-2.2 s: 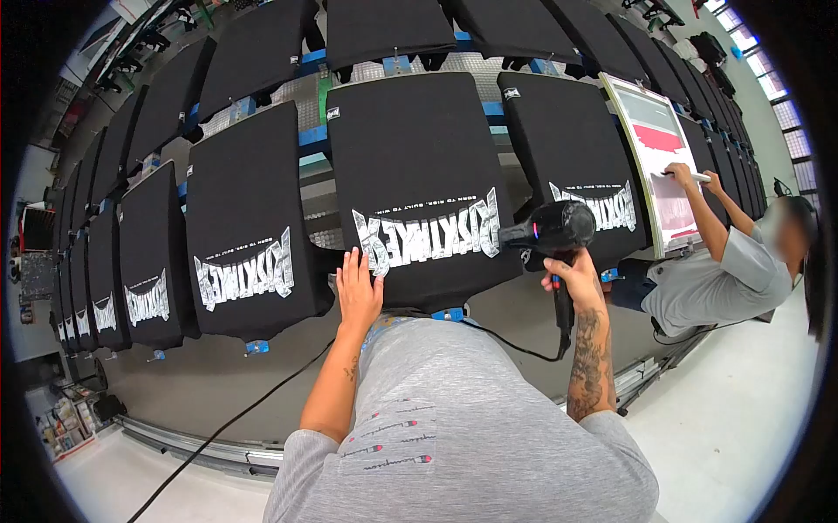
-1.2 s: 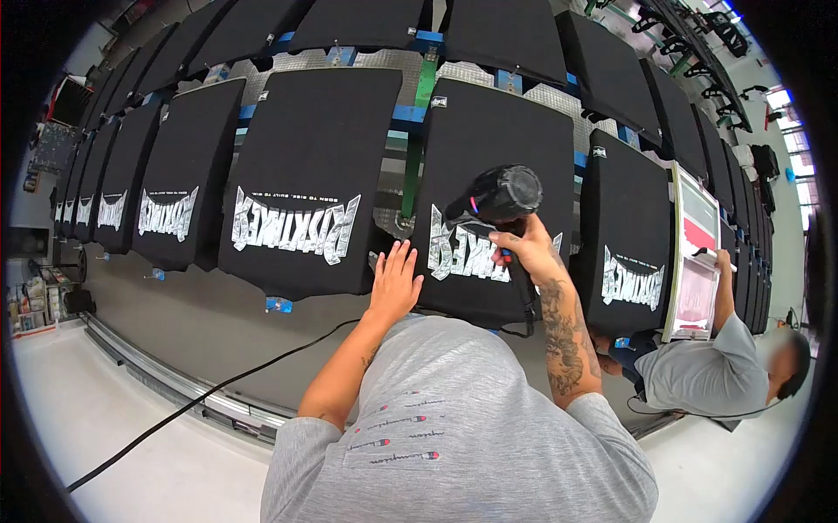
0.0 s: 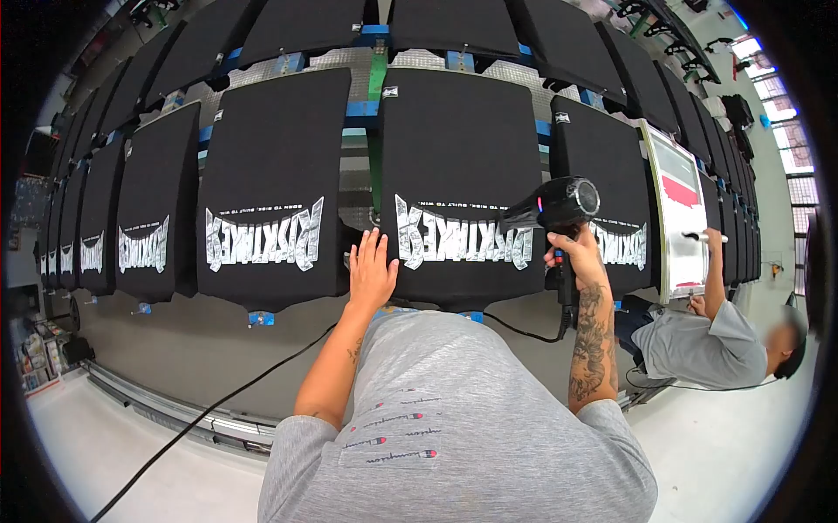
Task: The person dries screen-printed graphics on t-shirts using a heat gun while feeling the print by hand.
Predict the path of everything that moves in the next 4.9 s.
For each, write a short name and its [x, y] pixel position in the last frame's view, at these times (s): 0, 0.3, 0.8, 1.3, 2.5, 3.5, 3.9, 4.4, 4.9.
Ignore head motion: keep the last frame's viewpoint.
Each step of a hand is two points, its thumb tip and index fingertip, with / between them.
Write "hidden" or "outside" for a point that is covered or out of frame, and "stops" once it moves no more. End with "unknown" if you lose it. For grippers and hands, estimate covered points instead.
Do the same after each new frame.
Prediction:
black corded hair dryer: [562, 209] [479, 202] [499, 233] [590, 248] [435, 217] [602, 260] [567, 251] [446, 209] [531, 182]
left hand: [395, 262]/[384, 237] [392, 262]/[380, 238] [400, 250]/[375, 226] [407, 247]/[376, 223] [382, 254]/[364, 233] [498, 233]/[485, 200] [437, 234]/[422, 211] [394, 262]/[382, 240] [425, 219]/[406, 191]
right hand: [551, 235]/[557, 220] [474, 239]/[480, 218] [493, 270]/[500, 252] [579, 273]/[586, 260] [437, 247]/[444, 235] [594, 280]/[595, 270] [562, 275]/[563, 268] [446, 239]/[452, 226] [524, 205]/[529, 199]

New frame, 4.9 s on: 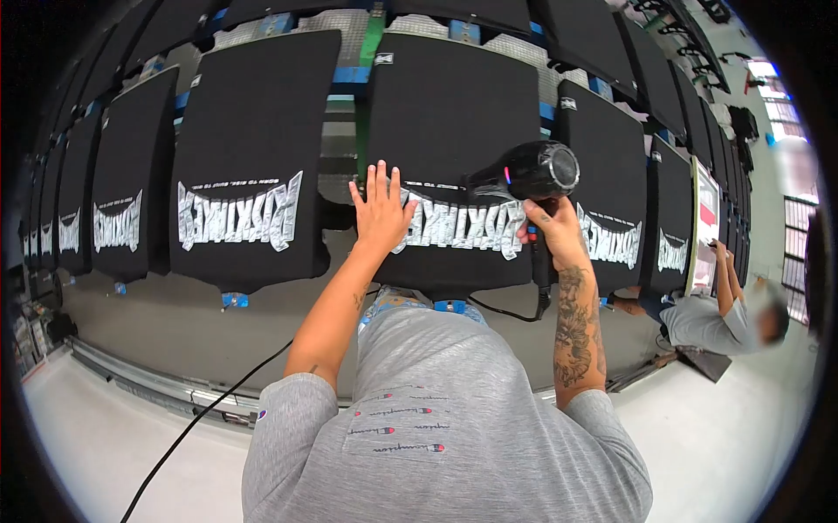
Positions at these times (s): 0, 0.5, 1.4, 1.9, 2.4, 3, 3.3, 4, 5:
black corded hair dryer: [536, 177] [588, 241] [650, 278] [657, 222] [652, 253] [686, 280] [696, 262] [663, 215] [685, 272]
left hand: [412, 201]/[393, 169] [462, 207]/[444, 173] [537, 228]/[527, 195] [541, 202]/[527, 170] [556, 209]/[543, 182] [587, 248]/[577, 240] [599, 241]/[594, 237] [575, 260]/[574, 242] [590, 258]/[588, 239]
right hand: [526, 202]/[530, 194] [583, 265]/[581, 254] [646, 295]/[642, 288] [653, 239]/[647, 232] [653, 274]/[645, 262] [688, 291]/[679, 286] [698, 271]/[688, 265] [668, 230]/[655, 221] [687, 281]/[678, 278]

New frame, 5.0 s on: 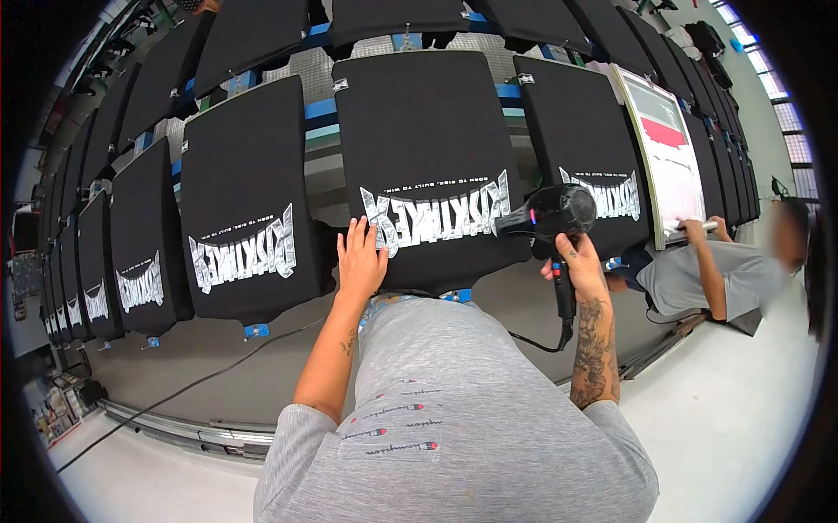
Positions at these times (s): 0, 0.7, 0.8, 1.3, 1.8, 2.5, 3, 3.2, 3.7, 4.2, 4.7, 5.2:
black corded hair dryer: [558, 216] [552, 147] [536, 144] [389, 151] [398, 216] [566, 210] [562, 157] [549, 145] [428, 147] [375, 201] [517, 207] [566, 173]
left hand: [384, 248]/[373, 226] [359, 262]/[345, 240] [357, 263]/[342, 241] [361, 263]/[347, 240] [363, 249]/[344, 227] [379, 234]/[346, 217] [377, 236]/[354, 217] [377, 238]/[357, 219] [368, 259]/[351, 238] [357, 254]/[339, 236] [380, 236]/[345, 219] [381, 236]/[346, 217]
right hand: [558, 231]/[554, 231] [551, 154]/[549, 157] [537, 153]/[535, 155] [389, 171]/[397, 169] [400, 239]/[411, 233] [566, 225]/[564, 225] [562, 166]/[558, 169] [548, 153]/[546, 157] [431, 163]/[433, 161] [379, 223]/[390, 218] [518, 225]/[519, 224] [565, 184]/[562, 186]

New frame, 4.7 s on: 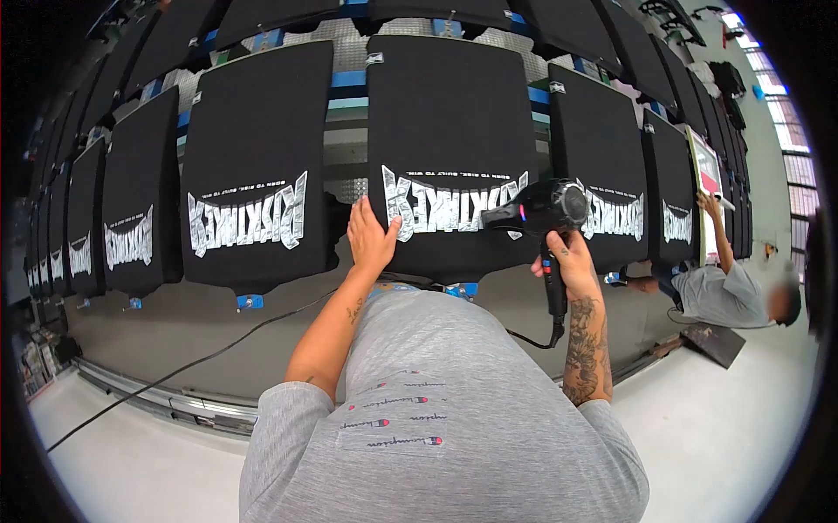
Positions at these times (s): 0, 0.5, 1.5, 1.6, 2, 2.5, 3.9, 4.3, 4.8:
black corded hair dryer: [549, 212] [595, 187] [422, 136] [447, 136] [575, 162] [522, 162] [612, 228] [659, 241] [651, 233]
right hand: [549, 229]/[546, 228] [594, 198]/[587, 199] [421, 159]/[424, 155] [445, 158]/[447, 155] [574, 174]/[570, 176] [521, 179]/[517, 178] [617, 246]/[602, 241] [657, 251]/[650, 250] [652, 246]/[644, 243]

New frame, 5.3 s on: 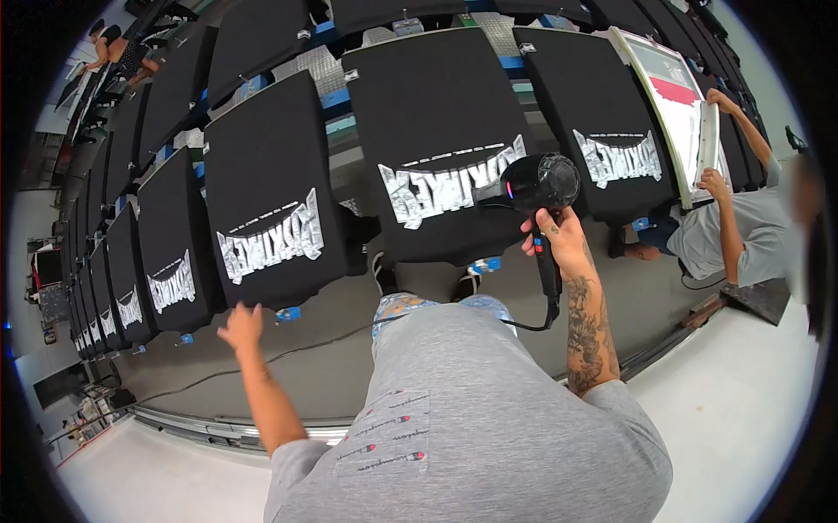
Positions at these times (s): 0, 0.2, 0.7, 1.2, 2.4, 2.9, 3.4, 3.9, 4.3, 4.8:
black corded hair dryer: [538, 188] [589, 184] [519, 180] [424, 185] [512, 100] [384, 126] [487, 157] [584, 137] [547, 99] [388, 121]
left hand: [258, 307]/[240, 306] [274, 370]/[266, 378] [378, 302]/[368, 307] [389, 260]/[378, 239] [393, 237]/[374, 223] [385, 238]/[366, 222] [401, 212]/[369, 201] unknown
right hand: [537, 206]/[537, 208] [590, 201]/[584, 203] [519, 202]/[520, 201] [425, 208]/[434, 205] [516, 110]/[513, 118] [389, 125]/[396, 144] [500, 165]/[496, 176] [601, 141]/[585, 162] [559, 100]/[549, 117] [400, 112]/[401, 139]

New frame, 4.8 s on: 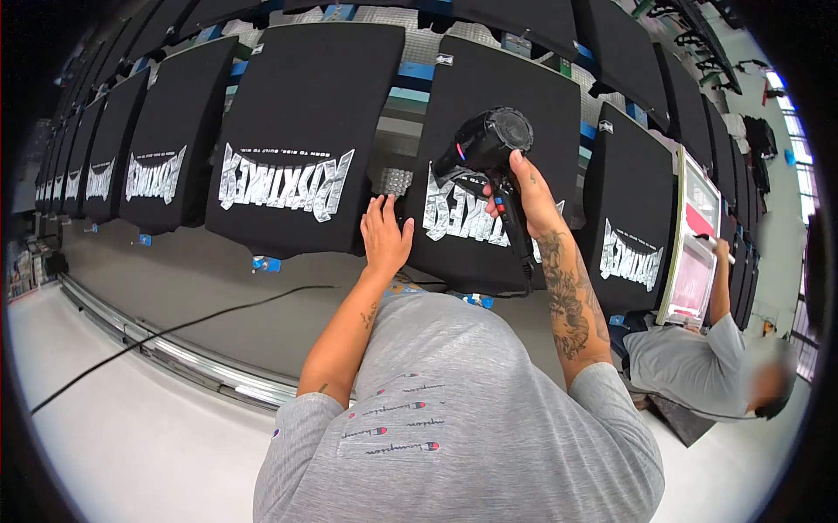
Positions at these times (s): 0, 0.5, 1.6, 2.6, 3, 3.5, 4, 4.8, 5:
black corded hair dryer: [492, 144] [503, 210] [622, 202] [545, 166] [625, 207] [542, 178] [510, 211] [622, 262] [630, 243]
left hand: [409, 220]/[390, 196] [420, 221]/[400, 197] [441, 236]/[435, 207] [438, 233]/[431, 205] [436, 232]/[430, 205] [436, 233]/[432, 207] [422, 227]/[414, 200] [526, 221]/[522, 185] [525, 220]/[522, 184]
right hand: [514, 148]/[490, 165] [524, 223]/[503, 232] [637, 211]/[613, 216] [567, 173]/[537, 185] [640, 216]/[613, 224] [565, 186]/[536, 197] [533, 223]/[509, 236] [635, 279]/[612, 281] [646, 257]/[615, 260]

